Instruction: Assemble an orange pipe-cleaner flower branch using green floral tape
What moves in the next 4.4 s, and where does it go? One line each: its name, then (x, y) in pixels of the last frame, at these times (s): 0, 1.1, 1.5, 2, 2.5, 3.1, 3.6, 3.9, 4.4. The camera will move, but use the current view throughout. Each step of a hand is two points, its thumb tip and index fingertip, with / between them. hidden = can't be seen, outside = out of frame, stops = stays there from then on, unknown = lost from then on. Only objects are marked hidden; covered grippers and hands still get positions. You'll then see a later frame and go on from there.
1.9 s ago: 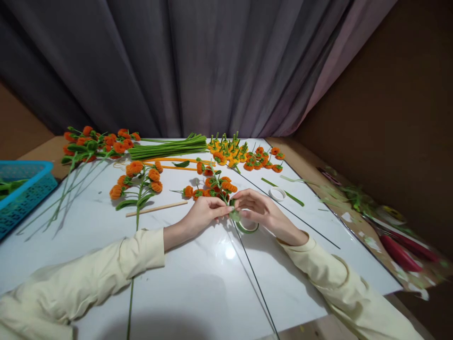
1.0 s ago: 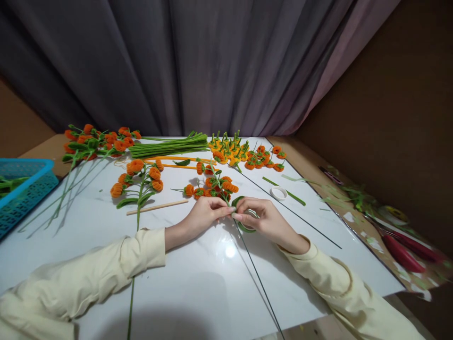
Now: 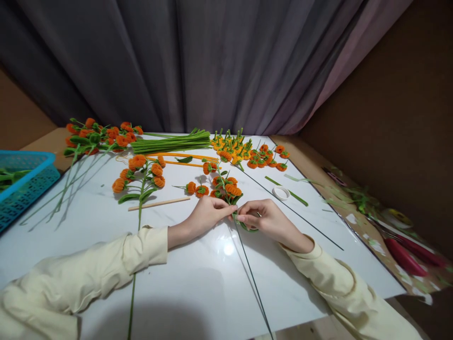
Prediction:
orange pipe-cleaner flower branch: (227, 193) (238, 185) (244, 183) (243, 181) (237, 183) (234, 186) (236, 188) (237, 186) (241, 185)
green floral tape roll: (248, 221) (249, 231) (249, 236) (247, 230) (248, 229) (248, 227) (247, 228) (246, 231) hidden
left hand: (238, 207)/(229, 221) (253, 209)/(242, 222) (257, 213)/(248, 222) (242, 191)/(242, 193) (245, 203)/(238, 211) (244, 208)/(231, 218) (249, 207)/(233, 220) (252, 209)/(238, 216) (255, 217)/(247, 210)
right hand: (233, 216)/(241, 224) (246, 226)/(244, 232) (246, 231)/(245, 237) (240, 211)/(250, 229) (236, 215)/(242, 229) (254, 220)/(245, 230) (240, 217)/(245, 231) (241, 222)/(239, 231) (244, 229)/(239, 238)

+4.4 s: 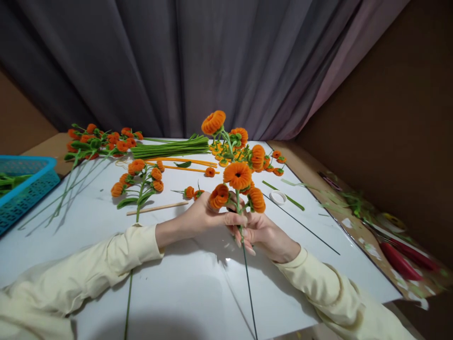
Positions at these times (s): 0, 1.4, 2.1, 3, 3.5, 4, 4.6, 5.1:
left hand: (250, 220)/(243, 213) (247, 211)/(245, 229) (253, 213)/(250, 221) (228, 210)/(236, 209) (236, 205)/(240, 204) (245, 204)/(237, 214) (249, 213)/(239, 218) (259, 222)/(249, 214)
right hand: (240, 232)/(236, 241) (241, 222)/(244, 235) (239, 216)/(243, 231) (239, 215)/(241, 226) (238, 213)/(240, 224) (235, 219)/(238, 231) (243, 229)/(241, 239) (245, 233)/(242, 241)

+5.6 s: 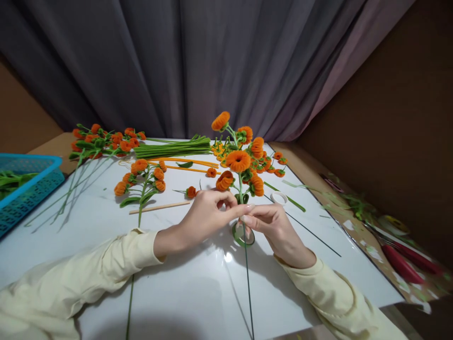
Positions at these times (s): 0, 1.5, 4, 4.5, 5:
orange pipe-cleaner flower branch: (240, 181) (240, 183) (224, 191) (224, 187) (227, 188)
green floral tape roll: (243, 235) (246, 231) (238, 226) (240, 227) (242, 226)
green pipe-cleaner leaf: (185, 164) (185, 164) hidden hidden (258, 142)
left hand: (248, 205)/(234, 216) (248, 205)/(242, 217) (238, 208)/(233, 224) stops
right hand: (240, 216)/(245, 232) (241, 216)/(243, 229) (174, 169)/(174, 165) (174, 159)/(177, 157) (250, 143)/(252, 135)

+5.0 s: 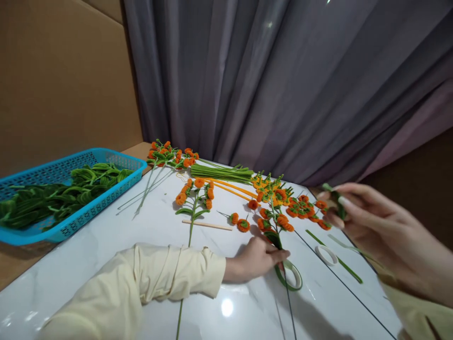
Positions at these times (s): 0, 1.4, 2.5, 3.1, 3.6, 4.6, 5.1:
orange pipe-cleaner flower branch: (275, 227) (280, 232) (282, 233) (282, 232) (278, 232) (283, 232) (282, 232)
green floral tape roll: (289, 275) (298, 277) (298, 277) (302, 279) (307, 279) stops
green pipe-cleaner leaf: (335, 199) (287, 247) (299, 248) (295, 245) (298, 246) stops
left hand: (289, 253)/(285, 269) (294, 258)/(280, 273) (298, 259)/(280, 272) (296, 258)/(283, 272) (295, 258)/(281, 272) stops
right hand: (333, 201)/(329, 191) (294, 249)/(281, 245) (301, 267)/(293, 249) (298, 271)/(302, 272) (294, 249)/(287, 245) stops

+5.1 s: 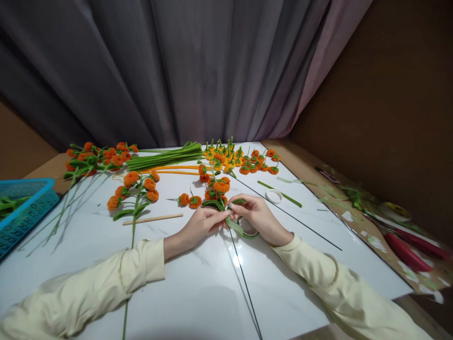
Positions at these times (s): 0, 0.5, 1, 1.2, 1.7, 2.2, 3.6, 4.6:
green pipe-cleaner leaf: (238, 201) (232, 198) (229, 198) (229, 198) (230, 200) stops
right hand: (229, 205)/(229, 205) (228, 206)/(231, 198) (222, 226)/(233, 230) (226, 218)/(232, 227) (228, 221)/(234, 227) (226, 216)/(231, 201) (229, 207)/(232, 201) (230, 223)/(237, 225)

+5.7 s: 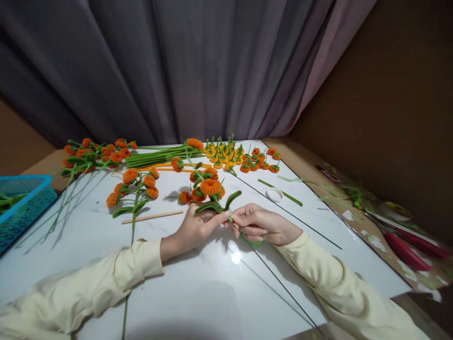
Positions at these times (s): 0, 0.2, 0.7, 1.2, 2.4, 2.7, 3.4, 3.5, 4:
orange pipe-cleaner flower branch: (210, 193) (202, 194) (204, 193) (208, 191) (208, 197) (212, 198) (219, 191) (217, 190) (217, 187)
green floral tape roll: (251, 238) (252, 238) (250, 235) (250, 228) hidden hidden hidden hidden hidden
green pipe-cleaner leaf: (232, 197) (231, 197) (225, 197) (223, 195) (217, 206) (218, 206) (220, 205) (220, 203) (220, 200)
left hand: (228, 213)/(227, 226) (226, 213)/(224, 222) (228, 209)/(219, 217) (229, 204)/(222, 215) (231, 215)/(225, 224) (228, 219)/(226, 229) (232, 213)/(222, 223) (231, 210)/(220, 224) (214, 205)/(221, 211)
right hand: (230, 218)/(232, 231) (230, 219)/(236, 228) (229, 216)/(232, 224) (230, 210)/(236, 212) (236, 225)/(235, 234) (240, 227)/(233, 238) (227, 226)/(228, 236) (226, 223)/(228, 234) (229, 215)/(233, 229)

